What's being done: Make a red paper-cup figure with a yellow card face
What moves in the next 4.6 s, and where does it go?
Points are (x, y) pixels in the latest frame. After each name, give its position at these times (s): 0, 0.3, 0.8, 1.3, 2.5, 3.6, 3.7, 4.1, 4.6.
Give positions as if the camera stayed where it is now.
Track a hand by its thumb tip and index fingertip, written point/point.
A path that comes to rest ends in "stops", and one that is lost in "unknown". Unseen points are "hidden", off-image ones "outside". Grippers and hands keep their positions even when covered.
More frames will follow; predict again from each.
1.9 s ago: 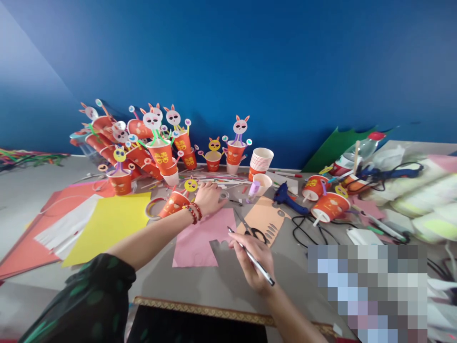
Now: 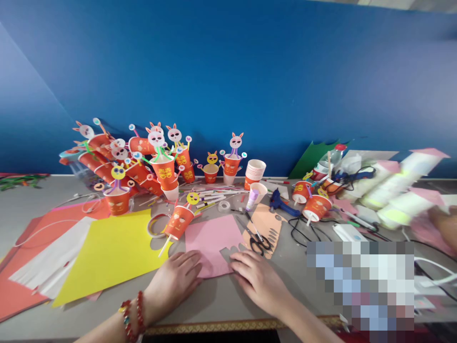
white marker with purple band: (213, 197) (213, 197) (213, 197) (213, 197) (213, 176) (212, 195) (207, 193) (205, 197) (205, 197)
left hand: (200, 275)/(205, 268) (201, 266)/(202, 270) (205, 275)/(199, 278) (210, 281)/(209, 265) (205, 262)/(212, 256) (198, 244)/(202, 228) (202, 256)/(211, 244) (202, 255)/(212, 249) (202, 255)/(211, 254)
right hand: (239, 273)/(229, 269) (236, 264)/(229, 257) (235, 263)/(228, 263) (243, 257)/(236, 261) (212, 174)/(212, 176) (226, 200)/(219, 196) (220, 194)/(216, 193) (208, 192)/(208, 191) (208, 193)/(210, 190)

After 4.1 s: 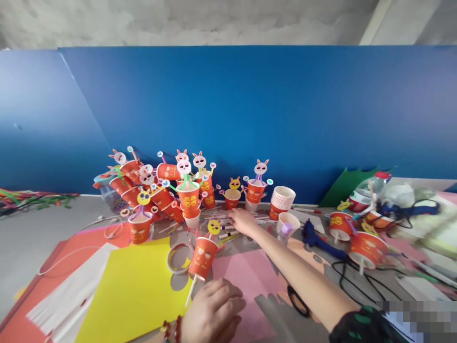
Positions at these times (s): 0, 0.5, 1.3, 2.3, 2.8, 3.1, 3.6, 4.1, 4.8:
white marker with teal end: hidden hidden (230, 208) (242, 222) (270, 321) outside (324, 330) (285, 326) (276, 325)
left hand: (237, 315)/(251, 308) (237, 314)/(249, 314) (237, 322)/(246, 319) (232, 311)/(244, 306) (249, 332)/(241, 331) outside (234, 334)/(235, 332) outside/(247, 333) outside/(247, 335)
right hand: (230, 221)/(230, 220) (230, 221)/(231, 218) (230, 210)/(232, 210) (248, 228)/(250, 234) (262, 322)/(259, 325) outside (304, 316)/(304, 322) (266, 319)/(270, 330) (259, 316)/(265, 330)

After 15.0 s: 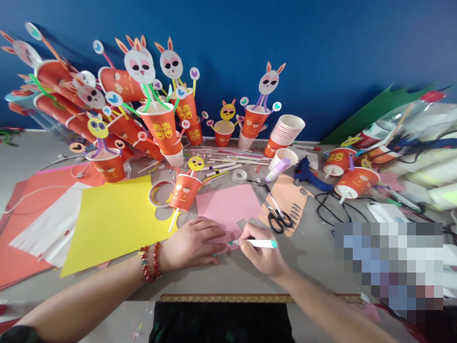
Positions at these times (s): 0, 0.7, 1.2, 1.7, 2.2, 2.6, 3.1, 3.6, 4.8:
white marker with teal end: (255, 243) (255, 244) (254, 245) (255, 244) (255, 244) (255, 243) (262, 240) (273, 235) (266, 241)
left hand: (220, 265)/(228, 247) (219, 265)/(228, 247) (220, 264)/(228, 248) (220, 265)/(228, 247) (220, 265)/(227, 247) (219, 265)/(228, 247) (220, 265)/(226, 247) (221, 270)/(227, 252) (237, 267)/(242, 249)
right hand: (242, 238)/(247, 248) (242, 238)/(248, 248) (240, 240)/(247, 249) (241, 239)/(248, 248) (242, 239)/(247, 249) (243, 237)/(247, 246) (246, 233)/(250, 243) (257, 232)/(258, 238) (252, 237)/(256, 245)

